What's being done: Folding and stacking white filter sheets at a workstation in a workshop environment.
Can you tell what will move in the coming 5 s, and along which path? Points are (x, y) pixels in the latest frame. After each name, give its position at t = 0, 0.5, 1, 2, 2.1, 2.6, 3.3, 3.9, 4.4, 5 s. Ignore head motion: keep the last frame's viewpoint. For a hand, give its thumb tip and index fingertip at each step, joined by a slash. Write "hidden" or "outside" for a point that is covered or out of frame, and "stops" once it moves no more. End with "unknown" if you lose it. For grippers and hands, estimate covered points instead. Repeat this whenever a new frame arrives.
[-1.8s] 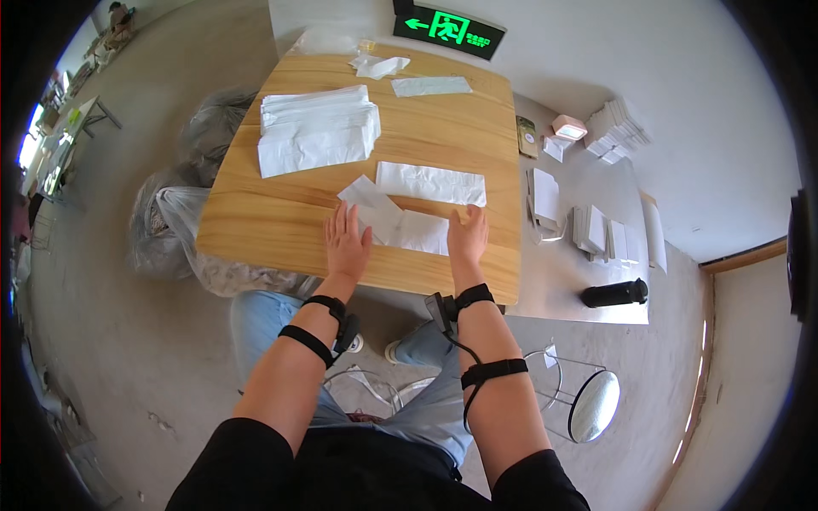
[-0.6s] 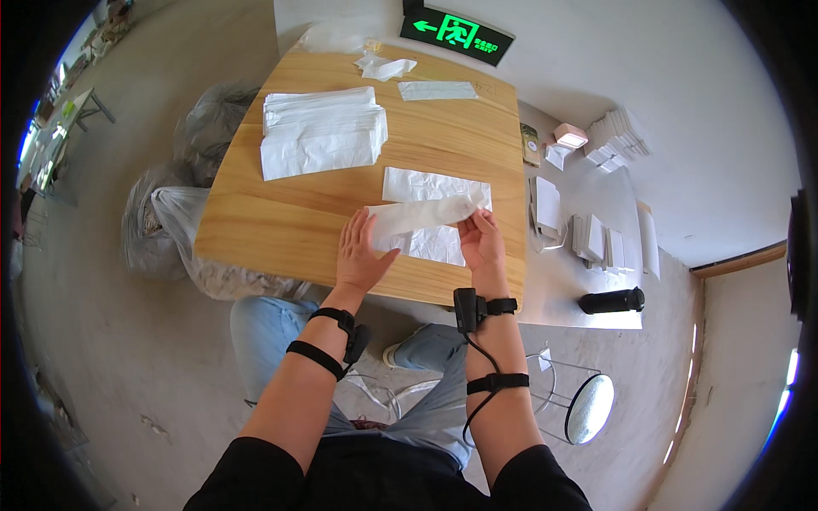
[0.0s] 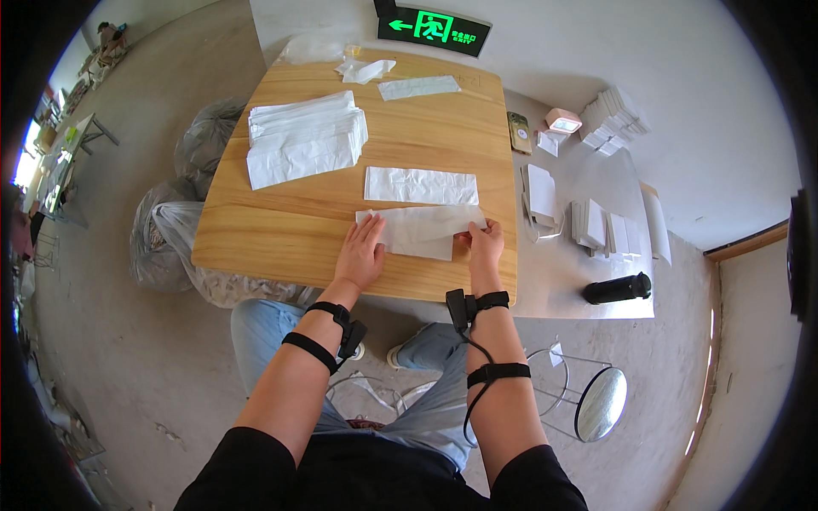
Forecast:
white filter sheet: (419, 226) (437, 236) (437, 238) (425, 241) (425, 237) (424, 238) (450, 243) (462, 246) (488, 250) (488, 250)
left hand: (380, 245)/(384, 220) (381, 245)/(388, 226) (386, 245)/(392, 231) (386, 240)/(382, 237) (385, 235)/(380, 234) (375, 215)/(374, 213) (438, 245)/(435, 242) (418, 240)/(422, 223) (392, 206)/(387, 195) (372, 187)/(369, 188)
right hand: (471, 222)/(477, 221) (493, 248)/(505, 246) (496, 252)/(506, 250) (422, 253)/(437, 228) (422, 250)/(437, 225) (422, 251)/(438, 226) (474, 244)/(474, 238) (432, 249)/(440, 228) (449, 220)/(463, 204) (462, 198)/(465, 199)

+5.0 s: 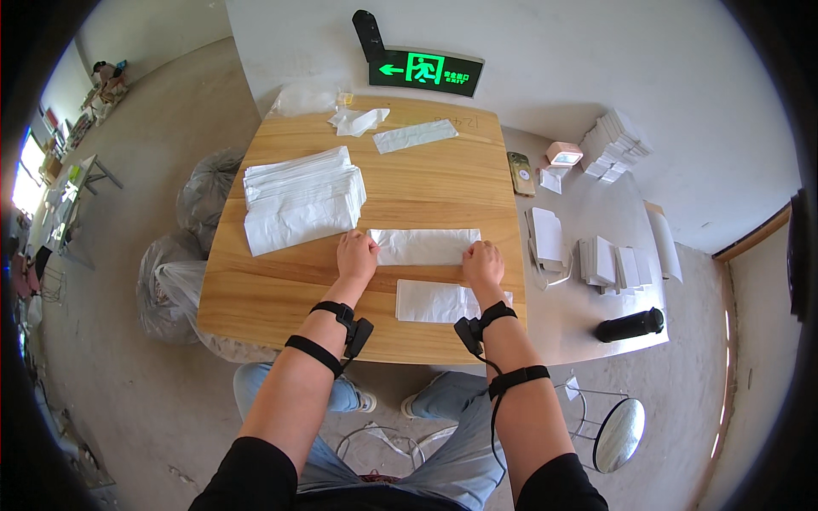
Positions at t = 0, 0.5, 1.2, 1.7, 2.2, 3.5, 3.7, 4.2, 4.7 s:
white filter sheet: (424, 247) (427, 243) (404, 299) (401, 298) (389, 299) (389, 299) (392, 290) (374, 295) (376, 295)
left hand: (376, 247)/(372, 248) (391, 231)/(386, 229) (344, 289)/(345, 276) (338, 292)/(340, 278) (432, 320)/(434, 302) (425, 292)/(422, 292) (353, 263)/(356, 261) (390, 309)/(383, 280) (396, 299)/(392, 276)
right hand: (468, 252)/(472, 252) (420, 247)/(426, 241) (453, 302)/(454, 302) (453, 305)/(454, 305) (447, 306)/(455, 298) (440, 308)/(452, 297) (443, 310)/(455, 300) (449, 307)/(460, 301) (458, 306)/(468, 300)

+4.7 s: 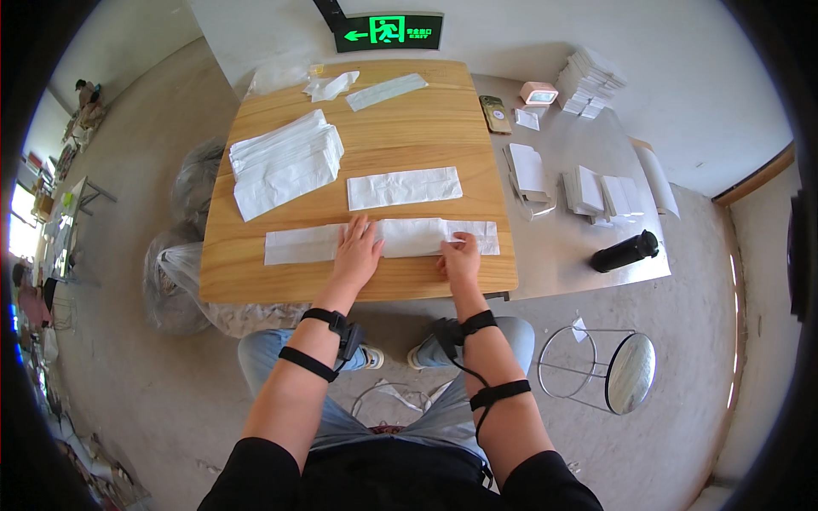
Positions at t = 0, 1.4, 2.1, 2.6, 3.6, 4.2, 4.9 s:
white filter sheet: (483, 238) (426, 218) (407, 236) (404, 237) hidden hidden hidden
white filter sheet: (363, 239) (348, 240) (344, 241) (345, 242) (361, 233) (421, 231) (419, 239)
left hand: (383, 241)/(377, 219) (400, 206)/(408, 214) (393, 232)/(390, 226) (283, 242)/(268, 238) (411, 233)/(399, 195) (372, 253)/(375, 227) (373, 256)/(384, 243)
right hand: (445, 242)/(455, 235) (420, 224)/(434, 204) (412, 249)/(428, 220) (414, 249)/(431, 218) (398, 204)/(406, 193) (466, 218)/(473, 207) (419, 254)/(428, 223)

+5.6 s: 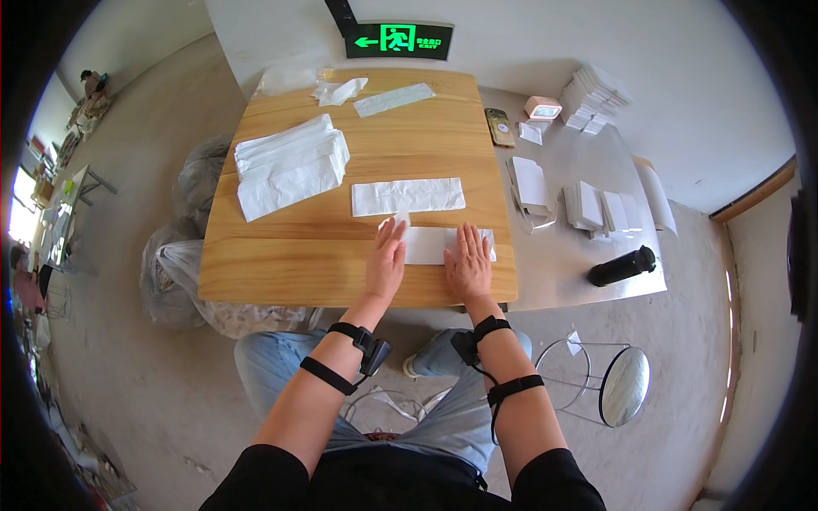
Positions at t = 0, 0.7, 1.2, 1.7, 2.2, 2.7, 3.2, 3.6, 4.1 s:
white filter sheet: (432, 244) (444, 246) (442, 245) (451, 245) (483, 248) stops
white filter sheet: (408, 195) (408, 195) (408, 195) (408, 195) (408, 195) (408, 198) (425, 197) (389, 232) (390, 246)
left hand: (405, 242)/(404, 223) (430, 261)/(435, 244) (433, 263)/(436, 245) (406, 257)/(408, 230) (385, 226)/(384, 217) (363, 204)/(357, 207) (402, 198)/(396, 198) (334, 228)/(339, 222) (336, 243)/(335, 237)
right hand: (446, 252)/(462, 226) (458, 259)/(474, 238) (457, 259)/(472, 236) (413, 257)/(424, 228) (418, 259)/(432, 230) (423, 257)/(437, 233) (438, 222)/(425, 223) (445, 235)/(452, 232) (435, 247)/(452, 236)

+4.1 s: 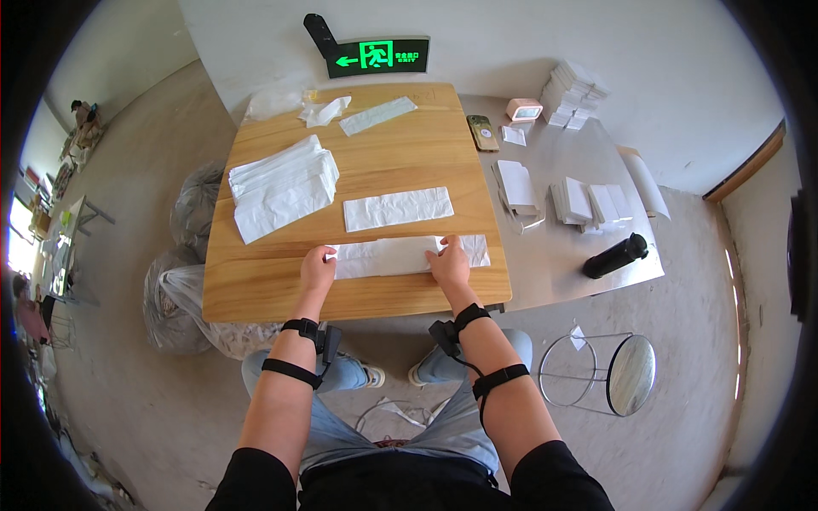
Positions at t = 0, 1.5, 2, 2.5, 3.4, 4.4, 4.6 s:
white filter sheet: (385, 257) (379, 258) (378, 257) (381, 255) (372, 262) (365, 256) (368, 255)
left hand: (333, 258)/(332, 252) (419, 262)/(414, 259) (416, 264)/(410, 263) (394, 241)/(395, 243) (315, 248)/(298, 237) (426, 260)/(426, 240) (430, 265)/(430, 243)

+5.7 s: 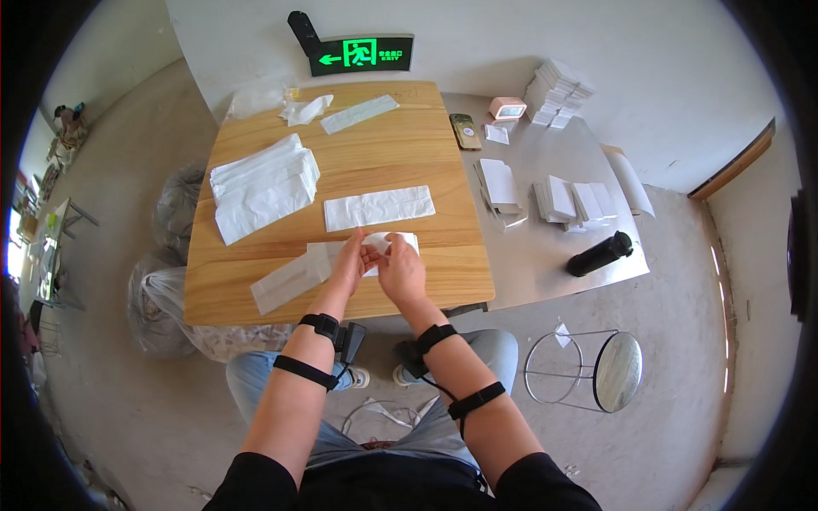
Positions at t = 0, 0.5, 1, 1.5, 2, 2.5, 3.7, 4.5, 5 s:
white filter sheet: (323, 261) (316, 261) (316, 261) (316, 261) (326, 260) (334, 260) (394, 253) (384, 253) (398, 253)
left hand: (361, 230)/(373, 233) (369, 251)/(362, 237) (369, 252)/(357, 234) (353, 251)/(341, 235) (274, 280)/(264, 279) (331, 248)/(325, 243) (345, 271)/(351, 250) (338, 261)/(335, 247) (374, 253)/(371, 239)
right hand: (386, 256)/(392, 238) (399, 265)/(410, 239) unknown

